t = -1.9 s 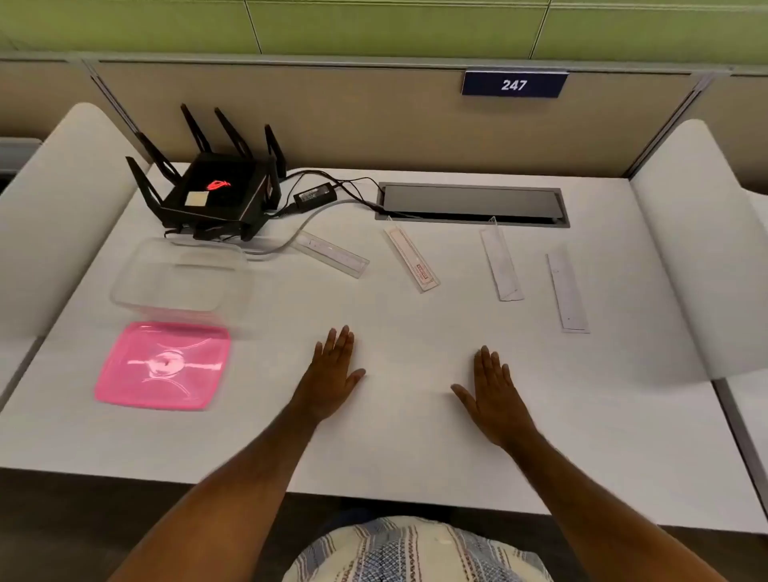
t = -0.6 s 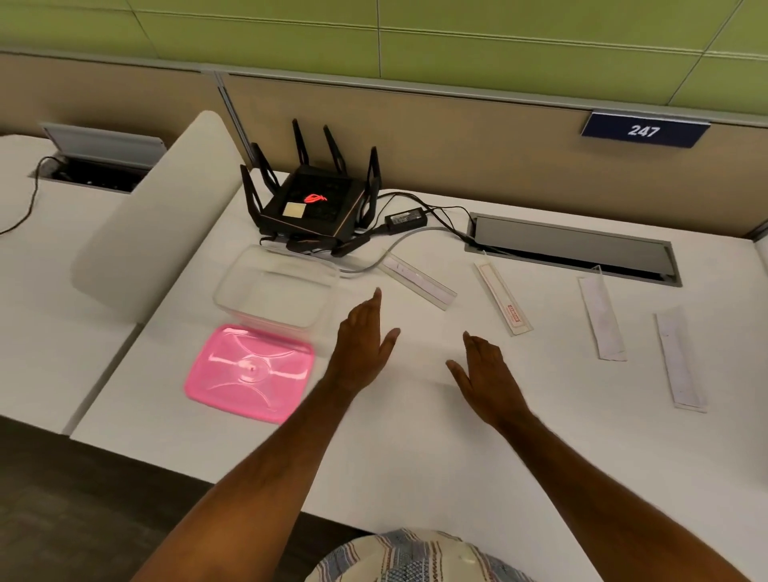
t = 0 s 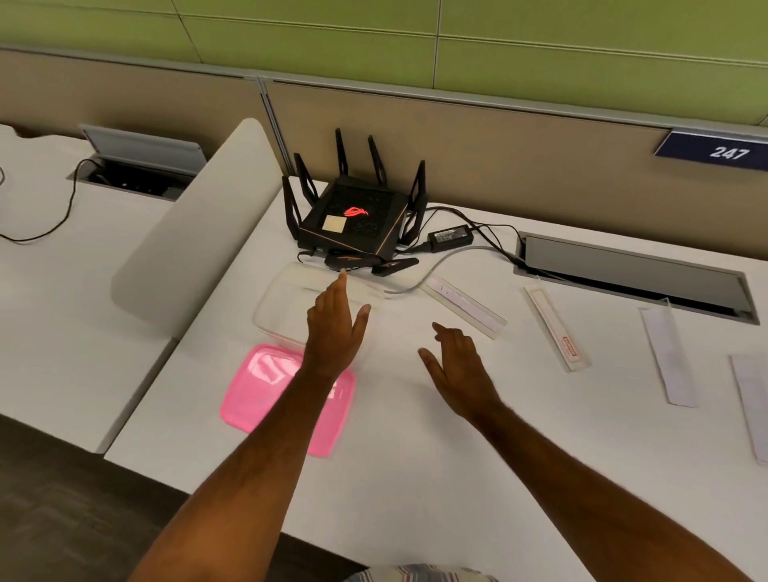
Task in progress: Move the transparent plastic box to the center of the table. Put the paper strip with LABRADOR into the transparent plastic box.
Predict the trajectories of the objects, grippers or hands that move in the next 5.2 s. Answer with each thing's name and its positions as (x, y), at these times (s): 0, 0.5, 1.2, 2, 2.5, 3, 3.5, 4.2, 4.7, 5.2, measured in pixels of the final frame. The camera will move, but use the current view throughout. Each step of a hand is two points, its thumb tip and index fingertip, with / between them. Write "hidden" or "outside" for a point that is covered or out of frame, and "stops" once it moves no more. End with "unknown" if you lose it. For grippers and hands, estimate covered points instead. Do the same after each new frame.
transparent plastic box: (300, 310) (300, 310) (325, 311) (386, 328) (476, 372) (561, 431) (594, 484) (585, 498) (574, 493) (574, 493)
left hand: (367, 306)/(343, 278) (286, 293)/(265, 278) (263, 285)/(273, 292) (314, 302)/(321, 317) (404, 348)/(411, 360) (487, 411)/(490, 425) (523, 462)/(520, 451) (518, 475)/(516, 466) (496, 422)/(488, 422) (474, 366)/(464, 355)
right hand: (424, 350)/(436, 325) (377, 325)/(394, 303) (367, 308)/(383, 299) (442, 339)/(460, 313) (547, 388)/(552, 359) (644, 455)/(648, 420) (685, 512)/(693, 486) (666, 543)/(687, 507) (657, 468)/(676, 447) (612, 402)/(622, 387)

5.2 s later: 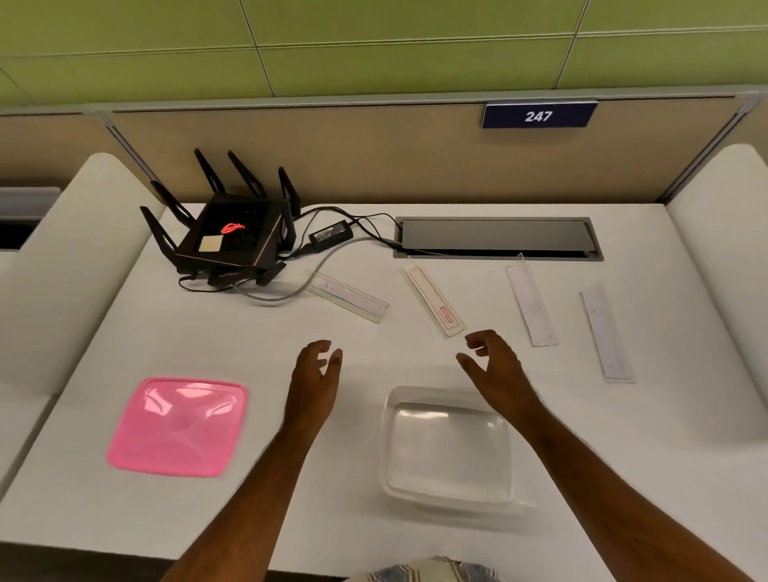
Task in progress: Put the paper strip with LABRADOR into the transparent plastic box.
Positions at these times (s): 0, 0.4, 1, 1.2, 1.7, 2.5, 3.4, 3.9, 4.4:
LABRADOR paper strip: (350, 296) (350, 296) (350, 296) (353, 296) (351, 293) (377, 311) (437, 363) (455, 371) (465, 378)
left hand: (337, 353)/(332, 345) (328, 315)/(310, 301) (322, 272)/(300, 268) (323, 272)/(300, 268) (324, 273)/(304, 267) (355, 306)/(334, 285) (395, 373)/(388, 332) (413, 386)/(405, 344) (427, 397)/(415, 350)
right hand: (459, 357)/(468, 342) (409, 335)/(418, 323) (375, 319)/(387, 304) (373, 321)/(379, 306) (380, 309)/(379, 314) (431, 315)/(417, 323) (499, 356)/(486, 364) (507, 403)/(516, 348) (519, 404)/(526, 358)

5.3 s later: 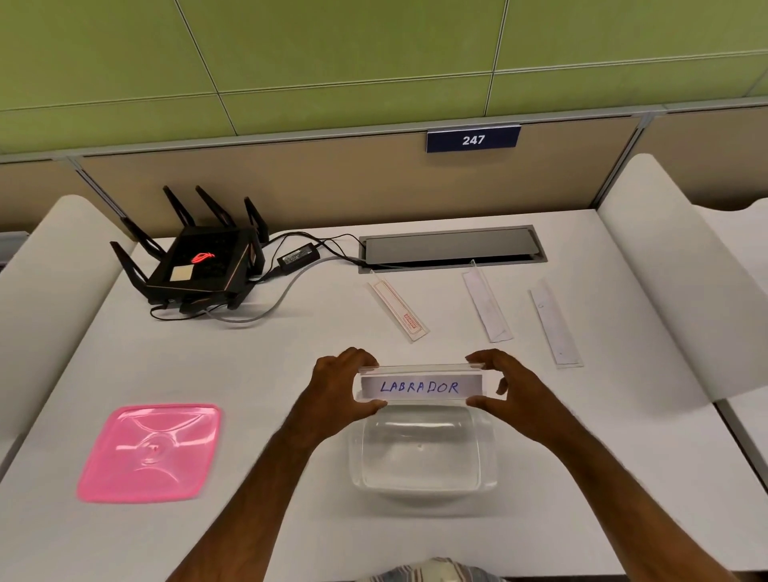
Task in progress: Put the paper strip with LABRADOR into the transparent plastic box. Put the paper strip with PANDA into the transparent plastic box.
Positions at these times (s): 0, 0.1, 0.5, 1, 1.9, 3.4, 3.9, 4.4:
LABRADOR paper strip: (421, 384) (422, 390) (423, 416) (426, 430) (422, 427) stops
left hand: (387, 406)/(374, 368) (387, 413)/(374, 378) (389, 439)/(384, 394) (396, 436)/(389, 408) (373, 431)/(377, 423) (372, 300)/(357, 274) (383, 291)/(370, 262) (376, 292)/(369, 259)
right hand: (470, 401)/(471, 361) (471, 408)/(467, 365) (468, 431)/(459, 393) (471, 435)/(466, 416) (488, 442)/(479, 438) (411, 326)/(421, 318) (411, 319)/(415, 315) (417, 309)/(415, 308)

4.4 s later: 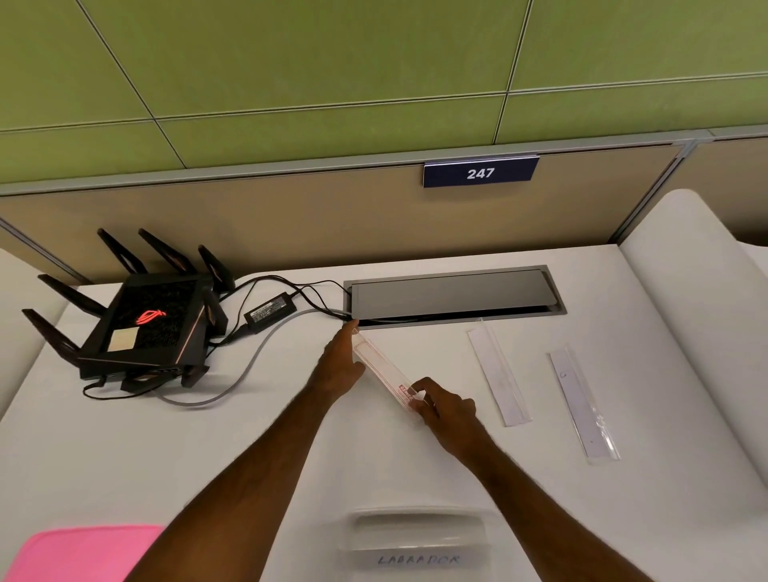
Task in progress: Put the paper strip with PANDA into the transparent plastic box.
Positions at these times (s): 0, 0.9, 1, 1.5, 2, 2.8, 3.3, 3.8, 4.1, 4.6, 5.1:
PANDA paper strip: (386, 372) (407, 416) (409, 424) (413, 460) (414, 479) (424, 504) (424, 508) (429, 549) (434, 579) outside outside
left hand: (364, 365)/(355, 322) (361, 424)/(362, 370) (363, 433)/(364, 377) (360, 472)/(364, 427) (356, 513)/(353, 456) (377, 557)/(364, 482) (379, 563)/(362, 489) outside/(358, 555) outside/(370, 581) outside outside/(366, 581)
right hand: (416, 396)/(414, 390) (472, 431)/(445, 432) (475, 442)/(448, 439) (482, 464)/(459, 473) (486, 514)/(484, 455) (481, 546)/(485, 479) (483, 557)/(488, 486) outside/(482, 536) outside/(480, 557) outside/(476, 569) outside/(477, 571)

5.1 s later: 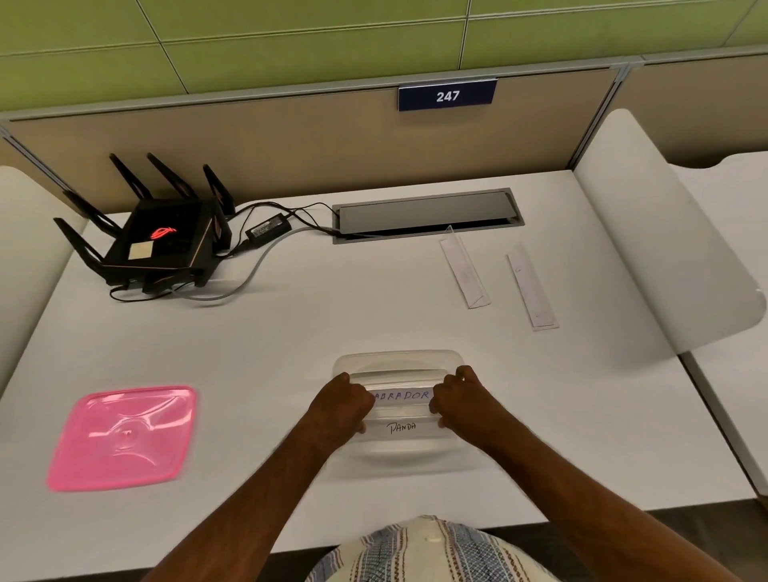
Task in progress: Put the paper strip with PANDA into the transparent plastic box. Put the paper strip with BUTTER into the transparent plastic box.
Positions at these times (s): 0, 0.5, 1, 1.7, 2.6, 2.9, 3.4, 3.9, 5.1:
BUTTER paper strip: (464, 271) (464, 271) (464, 271) (464, 271) (462, 266) (460, 267) (453, 269) (432, 290) (400, 316)
left hand: (357, 418)/(356, 404) (377, 418)/(370, 391) (420, 330)/(412, 329) (449, 271)/(436, 242) (445, 257)/(443, 222) (440, 261)/(439, 221) (424, 270)/(420, 225) (396, 287)/(397, 246) (365, 340)/(352, 296)
right hand: (445, 410)/(441, 398) (435, 413)/(428, 392) (462, 331)/(467, 327) (475, 293)/(483, 288) (485, 291)/(479, 295) (492, 288)/(485, 281) (498, 287)/(484, 280) (485, 298)/(465, 295) (445, 337)/(449, 296)

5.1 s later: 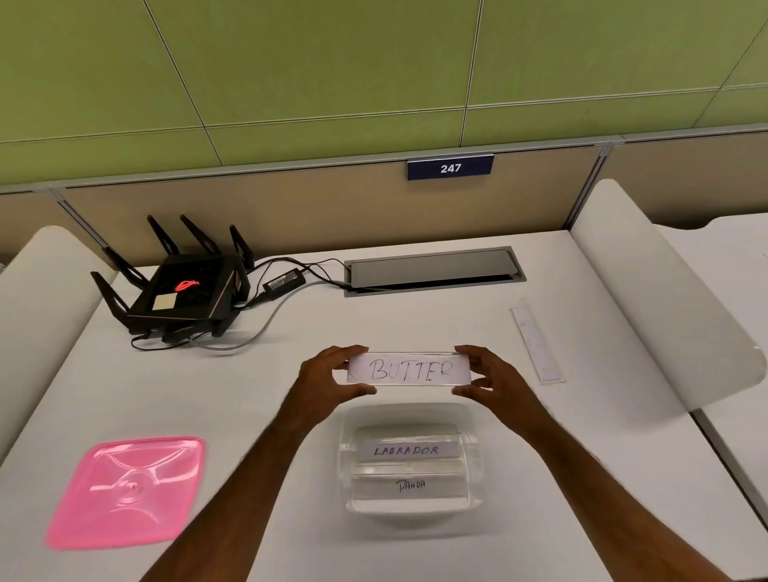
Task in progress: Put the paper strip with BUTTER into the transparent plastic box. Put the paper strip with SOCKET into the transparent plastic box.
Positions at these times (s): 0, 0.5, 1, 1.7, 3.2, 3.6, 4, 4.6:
BUTTER paper strip: (409, 368) (408, 369) (408, 369) (411, 426) (418, 447) stops
left hand: (376, 392)/(364, 348) (375, 393)/(363, 350) (378, 395)/(363, 353) (376, 451)/(373, 402) (404, 430)/(393, 431) (455, 383)/(454, 375) (492, 350)/(490, 330) (522, 324)/(513, 292)
right hand: (454, 390)/(456, 350) (451, 390)/(454, 350) (450, 395)/(457, 349) (455, 444)/(449, 406) (444, 427)/(446, 422) (503, 387)/(507, 387) (547, 376)/(557, 369) (553, 368)/(559, 361)

